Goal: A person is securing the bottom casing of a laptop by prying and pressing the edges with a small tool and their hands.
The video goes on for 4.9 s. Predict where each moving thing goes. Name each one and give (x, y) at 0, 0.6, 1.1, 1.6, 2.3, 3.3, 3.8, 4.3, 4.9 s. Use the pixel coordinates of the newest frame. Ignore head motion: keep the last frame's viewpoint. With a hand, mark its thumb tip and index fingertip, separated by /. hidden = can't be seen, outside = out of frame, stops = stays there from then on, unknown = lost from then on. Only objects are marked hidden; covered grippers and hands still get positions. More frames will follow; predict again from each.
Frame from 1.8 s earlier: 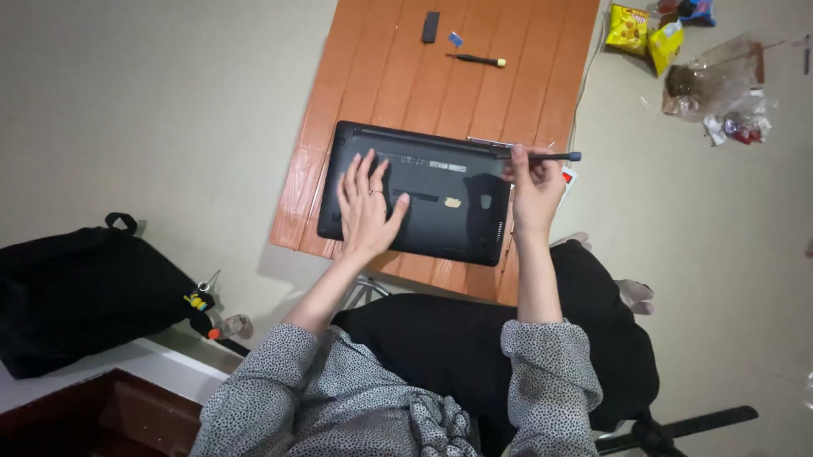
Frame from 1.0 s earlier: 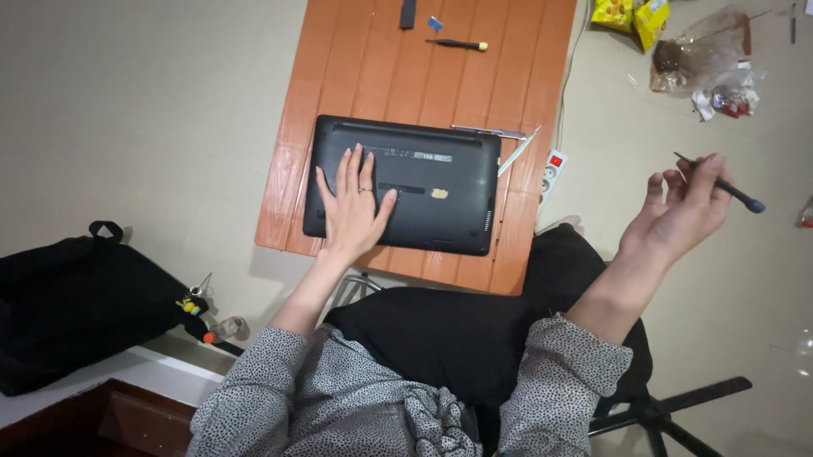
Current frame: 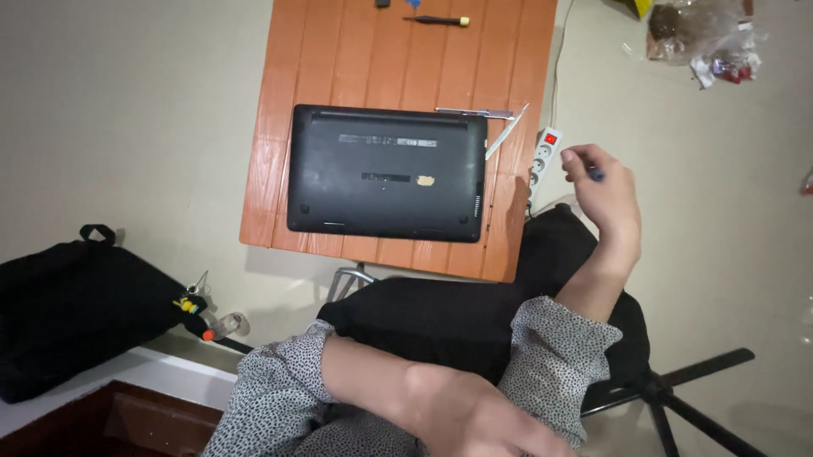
black screwdriver with blue cap: (592, 171) (611, 166) (614, 166) (579, 161) (515, 178) (494, 244) (502, 235) (499, 229) (518, 218)
left hand: (516, 454)/outside (498, 226)/(500, 211) (488, 212)/(482, 202) (485, 166)/(483, 167) (482, 156)/(485, 157) (443, 245)/(445, 240) (453, 242)/(456, 239) (455, 241)/(457, 237) (461, 243)/(460, 229)
right hand: (568, 156)/(562, 161) (591, 142)/(585, 138) (595, 138)/(589, 135) (558, 137)/(548, 137) (486, 162)/(485, 161) (475, 245)/(477, 242) (478, 242)/(483, 237) (480, 242)/(480, 230) (495, 212)/(488, 204)

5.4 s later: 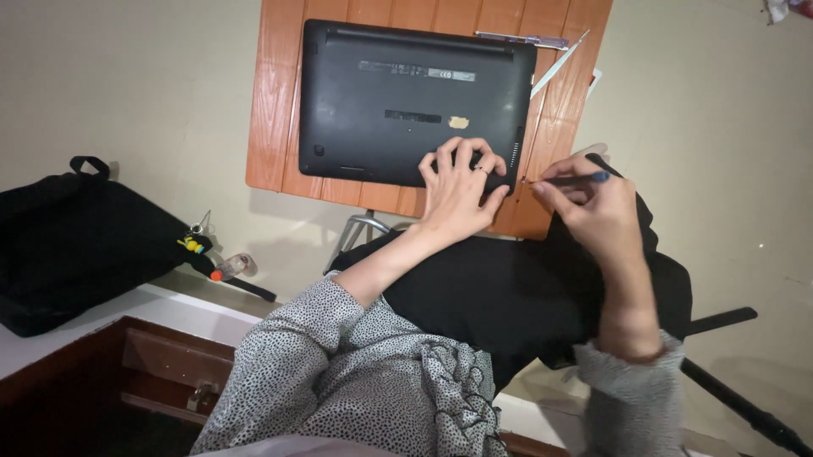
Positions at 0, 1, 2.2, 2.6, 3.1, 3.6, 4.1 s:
black screwdriver with blue cap: (568, 180) (539, 193) (531, 198) (539, 197) (532, 203) (543, 196) (542, 195)
left hand: (503, 191)/(496, 176) (496, 197)/(498, 177) (515, 190)/(508, 188) (519, 197)/(514, 185) (513, 190)/(507, 190) (514, 188)/(508, 190) (516, 195)/(511, 177)
right hand: (537, 189)/(544, 176) (523, 199)/(524, 191) (515, 203)/(514, 191) (528, 200)/(528, 199) (516, 212)/(517, 196) (530, 198)/(535, 194) (539, 200)/(535, 195)

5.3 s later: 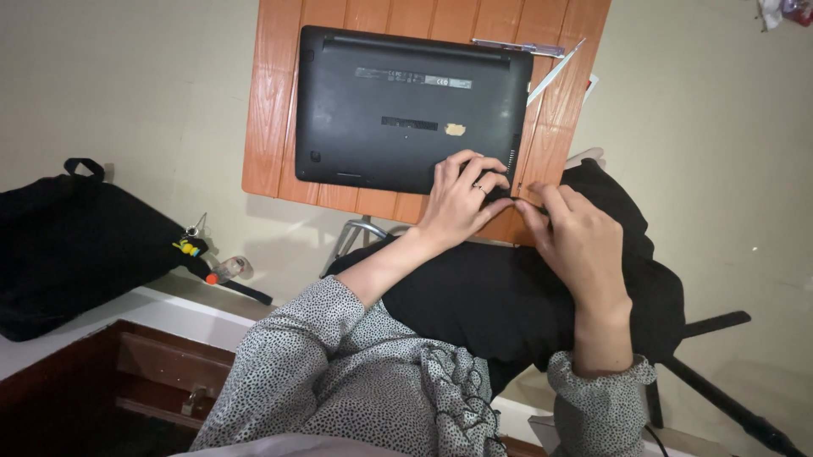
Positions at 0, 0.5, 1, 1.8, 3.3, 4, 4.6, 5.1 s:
black laptop: (413, 114) (402, 109) (389, 104) (386, 100) (409, 121) (415, 120) stops
black screwdriver with blue cap: (536, 208) (520, 205) (521, 208) (509, 198) hidden hidden hidden hidden
left hand: (508, 199)/(501, 188) (493, 212)/(505, 181) (462, 206)/(480, 185) (463, 202)/(479, 186) (473, 200)/(497, 178) stops
right hand: (520, 206)/(534, 195) (518, 209)/(523, 211) (511, 201)/(521, 206) (509, 201)/(514, 209) (514, 204)/(511, 199) (510, 207)/(507, 208) (513, 220)/(518, 184) (519, 213)/(514, 212)

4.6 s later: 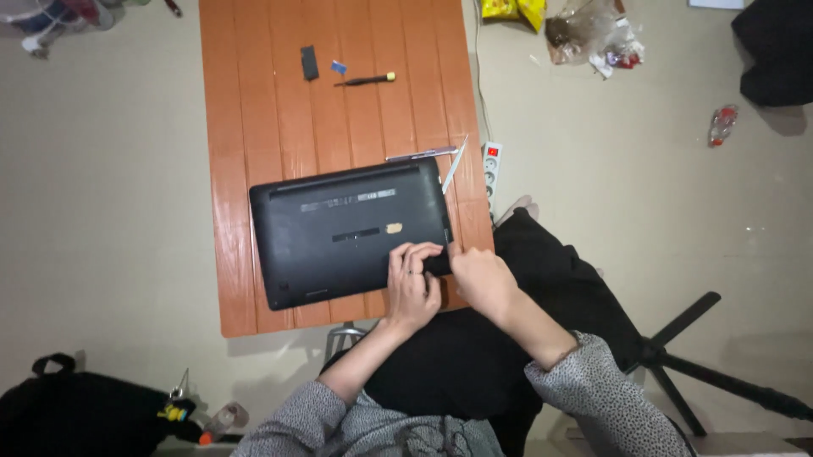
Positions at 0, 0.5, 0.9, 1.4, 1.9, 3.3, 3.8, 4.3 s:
black laptop: (351, 232) (350, 228) (347, 225) (346, 227) (350, 229) (355, 248) stops
black screwdriver with blue cap: hidden hidden (473, 276) (468, 273) (464, 271) (546, 248) (551, 244) (490, 250)
left hand: (427, 276)/(439, 255) (426, 272)/(435, 253) (416, 268)/(424, 253) (416, 269)/(426, 253) (419, 270)/(432, 258) outside outside outside
right hand: (467, 280)/(460, 250) (468, 273)/(465, 273) (461, 268)/(457, 276) (467, 271)/(462, 266) (467, 275)/(459, 277) (536, 217)/(537, 220) (543, 227)/(542, 229) (474, 257)/(474, 252)

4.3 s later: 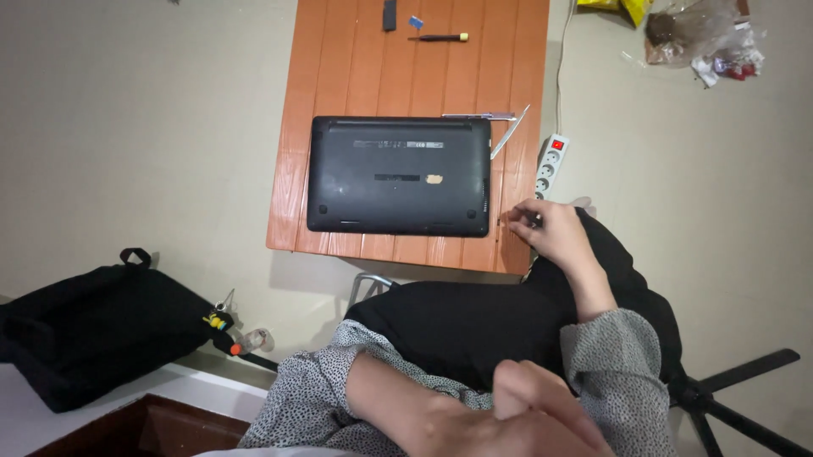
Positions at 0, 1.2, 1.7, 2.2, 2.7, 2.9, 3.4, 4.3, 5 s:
black laptop: (400, 175) (396, 179) (388, 182) (349, 177) (362, 160) (371, 166) (381, 178) (378, 168) (377, 169)
black screwdriver with blue cap: (528, 220) (512, 207) (512, 207) (512, 208) (524, 193) (523, 190) (497, 202) (472, 238) (468, 239)
left hand: (583, 441)/(586, 430) (440, 140)/(429, 113) (426, 134)/(411, 125) (355, 114)/(333, 119) (326, 114)/(304, 132) (332, 126)/(310, 144) (337, 143)/(311, 152) (433, 252)/(429, 248) (436, 252)/(431, 249)
right hand: (511, 224)/(512, 220) (496, 222)/(498, 218) (494, 223)/(497, 218) (493, 219)/(496, 215) (501, 199)/(503, 193) (497, 201)/(501, 187) (476, 214)/(474, 202) (454, 256)/(449, 240) (447, 257)/(450, 238)

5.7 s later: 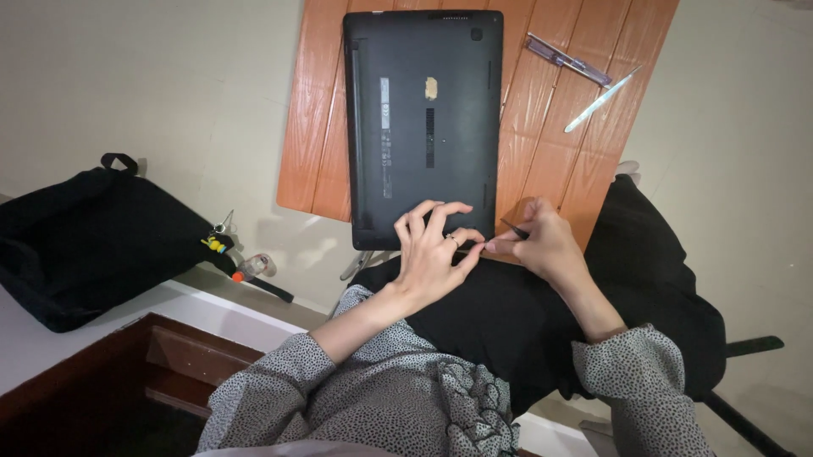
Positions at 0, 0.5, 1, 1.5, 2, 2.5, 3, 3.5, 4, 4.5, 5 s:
black screwdriver with blue cap: (518, 231) (519, 228) (517, 227) (515, 224) (515, 222) (518, 220) (518, 223) (533, 222) (543, 223) (547, 222) (552, 222)
right hand: (492, 249)/(519, 222) (496, 249)/(522, 218) (492, 248)/(516, 219) (491, 247)/(517, 217) (490, 247)/(514, 218) (494, 247)/(514, 220) (496, 249)/(511, 221) (508, 242)/(524, 216) (515, 240)/(531, 215) (519, 239)/(537, 215) (524, 238)/(543, 213)

